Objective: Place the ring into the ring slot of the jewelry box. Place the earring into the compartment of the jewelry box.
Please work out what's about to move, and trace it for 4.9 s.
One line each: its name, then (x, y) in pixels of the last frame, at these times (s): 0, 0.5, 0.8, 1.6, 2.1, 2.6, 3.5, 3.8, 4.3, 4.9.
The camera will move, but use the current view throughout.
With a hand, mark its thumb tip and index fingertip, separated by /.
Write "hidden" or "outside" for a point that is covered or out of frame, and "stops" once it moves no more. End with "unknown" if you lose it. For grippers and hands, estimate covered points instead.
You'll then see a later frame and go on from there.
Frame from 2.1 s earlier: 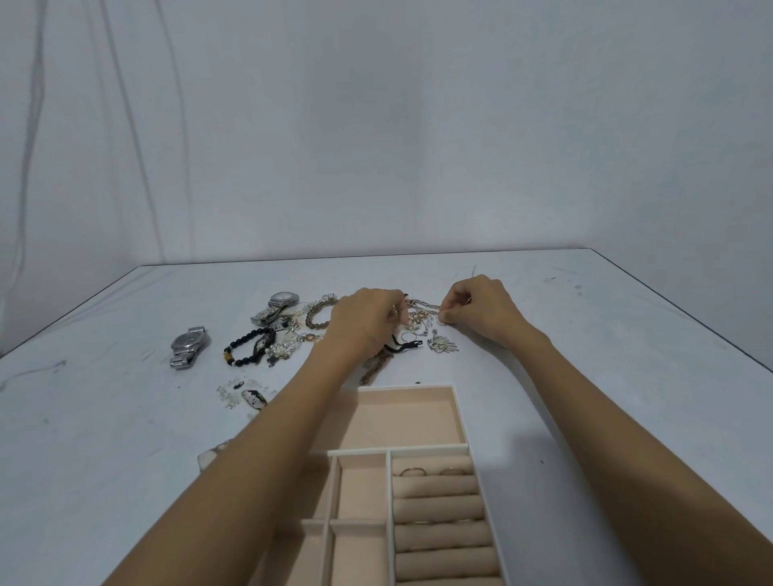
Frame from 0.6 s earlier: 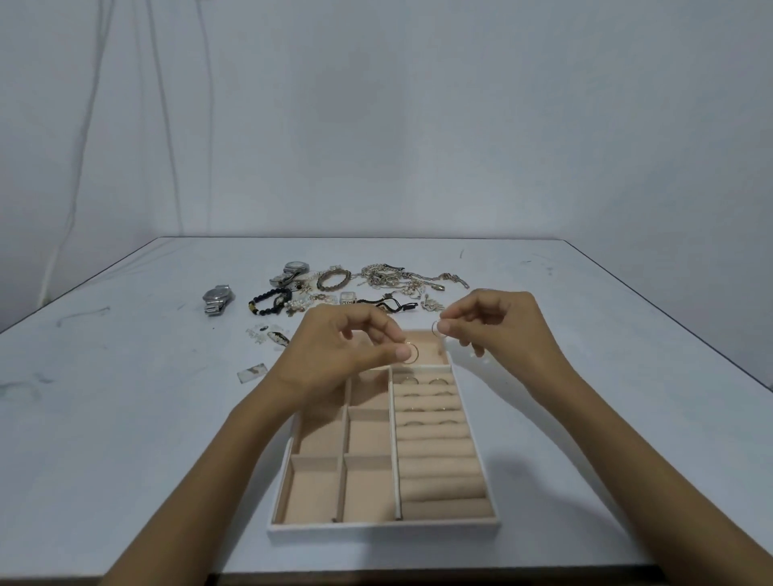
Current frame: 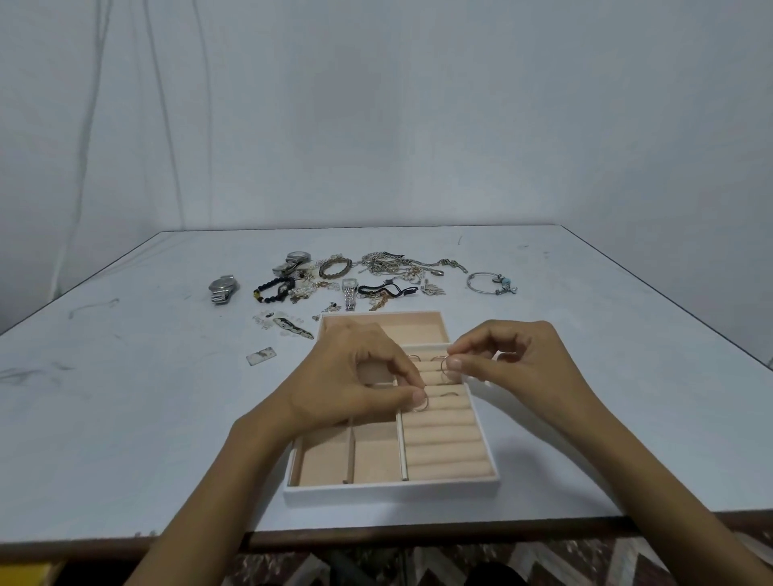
thin metal ring: (449, 369) (450, 368) (453, 371) (453, 397) (449, 405) stops
left hand: (428, 395)/(423, 383) (435, 401)/(431, 397) (431, 399)/(429, 391) (330, 323)/(343, 318) (298, 378)/(306, 335) (295, 380)/(306, 335) (295, 380)/(306, 335) (294, 380)/(307, 335) (303, 349)/(311, 341) (380, 300)/(367, 296)
right hand: (447, 365)/(451, 357) (449, 363)/(452, 357) (451, 368)/(455, 362) (451, 397)/(457, 391) (447, 403)/(452, 400) (446, 403)/(446, 408) (450, 408)/(451, 413) (451, 380)/(447, 381) (460, 334)/(454, 333) (449, 293)/(435, 295)

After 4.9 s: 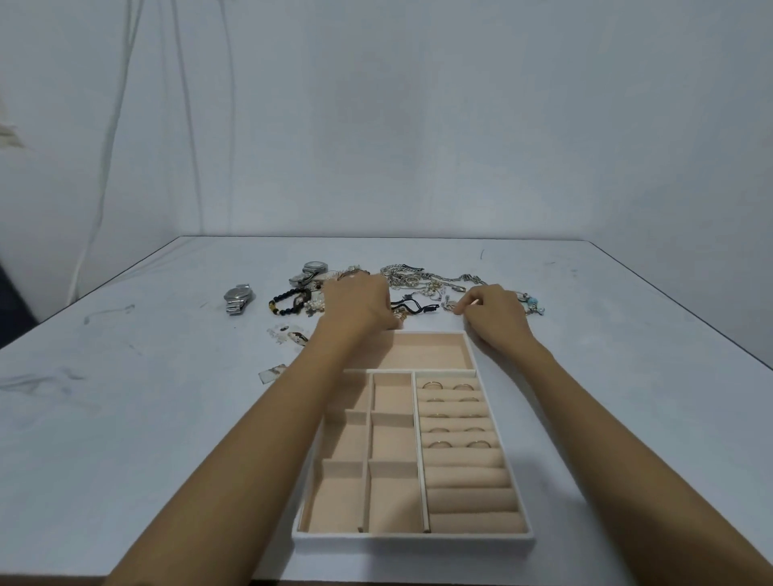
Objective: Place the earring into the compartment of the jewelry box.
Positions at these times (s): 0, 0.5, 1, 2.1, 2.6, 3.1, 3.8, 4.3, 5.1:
gold chain: (400, 318) (402, 287) (384, 259) (334, 334) (349, 370) (353, 392) stops
black cord necklace: (413, 306) (413, 306) (413, 306) (442, 307) (430, 310) (422, 322) (382, 361) (397, 386) (392, 395)
left hand: (399, 316)/(385, 312) (402, 258)/(400, 268) (388, 208)/(388, 218) (343, 271)/(349, 283) (356, 313)/(362, 324) (363, 376)/(368, 376) (315, 378)/(321, 355) (308, 379)/(317, 344) (307, 378)/(318, 345)
right hand: (473, 312)/(457, 313) (476, 307)/(467, 305) (446, 290)/(443, 292) (413, 251)/(420, 268) (400, 279)/(381, 282) (390, 295)/(379, 290) (370, 348)/(357, 320) (379, 385)/(375, 371) (394, 394)/(382, 386)

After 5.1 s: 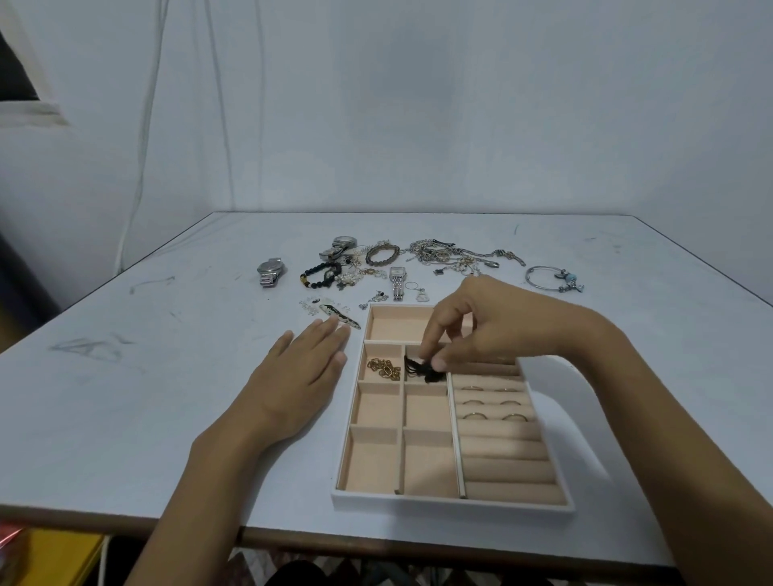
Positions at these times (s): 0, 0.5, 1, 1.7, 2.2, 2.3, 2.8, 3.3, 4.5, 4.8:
silver wing-shaped earring: (422, 295) (422, 295) (422, 295) (422, 295) (422, 295) (422, 295) (422, 295) (424, 295) (426, 323) (423, 340)
left hand: (339, 348)/(349, 317) (340, 349)/(348, 315) (340, 348)/(349, 316) (343, 332)/(352, 323) (387, 287)/(382, 289) (383, 286)/(378, 288) (366, 270)/(369, 276) (364, 281)/(365, 274) (380, 396)/(383, 384) (383, 398)/(393, 386)
right hand: (427, 365)/(415, 357) (433, 363)/(410, 359) (416, 362)/(404, 359) (461, 279)/(447, 278) (482, 298)/(468, 301) (478, 299)/(468, 303) (471, 279)/(459, 280) (425, 294)/(430, 287) (428, 333)/(426, 316) (421, 351)/(420, 334)

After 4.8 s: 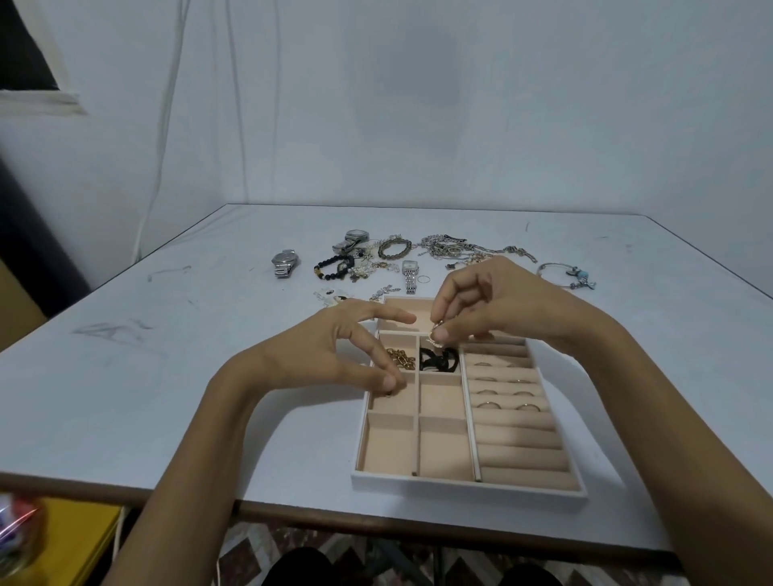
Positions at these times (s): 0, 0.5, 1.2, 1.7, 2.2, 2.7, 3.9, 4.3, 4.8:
silver wing-shaped earring: (437, 331) (440, 382) (443, 407) stops
silver link chain: hidden hidden hidden (372, 268) (357, 250) (360, 250) (380, 355) (402, 414) (398, 451)
thin silver ring: (424, 280) (424, 280) (424, 280) (424, 280) (422, 280) (425, 284) (492, 279) (488, 288) (486, 291)
left hand: (399, 386)/(409, 374) (352, 324)/(348, 302) (371, 281)/(365, 284) (375, 270)/(374, 273) (355, 229)/(357, 230) (360, 228)/(360, 228) (389, 324)/(391, 322) (407, 385)/(411, 385) (398, 431)/(396, 432)
right hand: (437, 342)/(436, 325) (445, 392)/(438, 379) (417, 392)/(421, 384) (456, 252)/(460, 256) (423, 277)/(425, 273) (434, 289)/(436, 278) (494, 278)/(495, 270) (487, 286)/(487, 278) (487, 289)/(487, 280)

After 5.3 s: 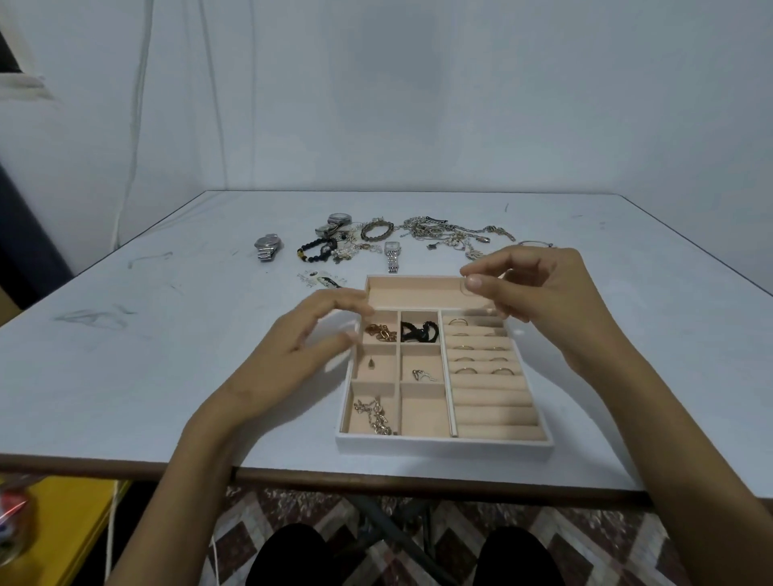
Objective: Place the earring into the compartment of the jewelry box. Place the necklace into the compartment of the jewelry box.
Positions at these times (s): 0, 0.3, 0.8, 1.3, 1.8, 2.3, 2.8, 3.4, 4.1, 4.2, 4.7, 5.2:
thin silver ring: (467, 286) (493, 367) (467, 383) stops
pearl strand with black charm: (440, 245) (440, 245) (440, 245) (440, 245) (440, 245) (440, 245) (434, 243) (446, 236) (493, 197) (502, 191) (496, 200) (482, 205)
pearl strand with black charm: hidden hidden hidden hidden hidden hidden hidden hidden hidden hidden (332, 243) (319, 204)
left hand: (359, 335)/(377, 314) (346, 338)/(355, 307) (345, 341)/(355, 308) (344, 339)/(354, 306) (346, 340)/(354, 306) (346, 339)/(355, 306) (346, 337)/(356, 305) (344, 337)/(357, 303) (334, 263)/(335, 262) (336, 257)/(333, 262) (325, 237)/(326, 240) (309, 163)/(312, 170)
right hand: (468, 284)/(464, 273) (491, 368)/(496, 363) (461, 382)/(461, 377) (472, 376)/(461, 380) (469, 379)/(454, 383) (476, 266)/(465, 258) (430, 247)/(425, 240) (452, 236)/(446, 243) (508, 131)/(504, 129) (516, 125)/(512, 122) (509, 133)/(502, 133) (492, 144)/(485, 144)

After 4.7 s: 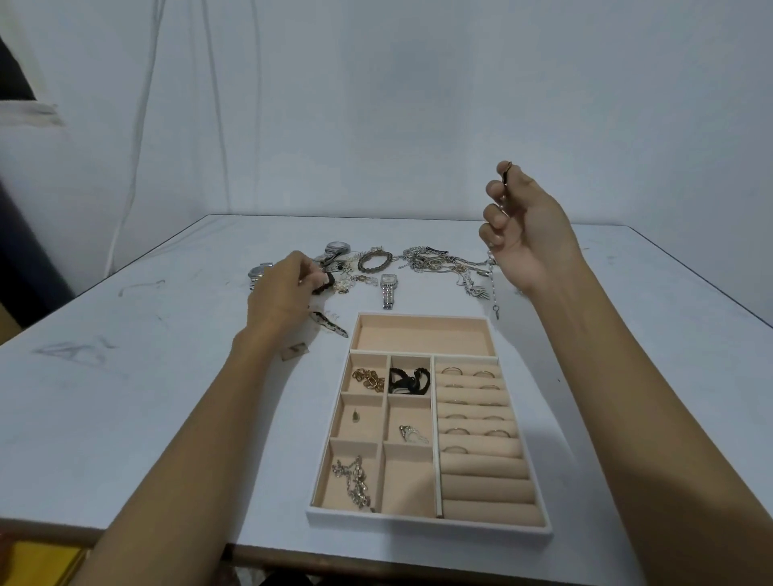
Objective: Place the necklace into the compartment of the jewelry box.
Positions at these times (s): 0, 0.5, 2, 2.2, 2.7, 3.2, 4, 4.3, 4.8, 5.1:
pearl strand with black charm: (494, 239) (479, 244) (438, 253) (436, 259) (437, 263) (447, 251) (423, 303) (410, 348) (416, 350) (411, 376)
pearl strand with black charm: (324, 278) (307, 243) (353, 344) (373, 382) (357, 403) (366, 416) stops
left hand: (318, 270)/(318, 273) (299, 199)/(301, 206) (367, 268)/(380, 275) (387, 320)/(397, 337) (353, 362)/(374, 377) (354, 411)/(364, 395) (333, 369)/(336, 332) stops
right hand: (507, 171)/(499, 172) (490, 182)/(481, 183) (434, 176)/(423, 178) (431, 178)/(423, 180) (432, 180)/(425, 183) (454, 156)/(446, 156) (427, 208)/(417, 206) (407, 262)/(393, 265) (419, 243)/(405, 251) (411, 266)/(397, 273)

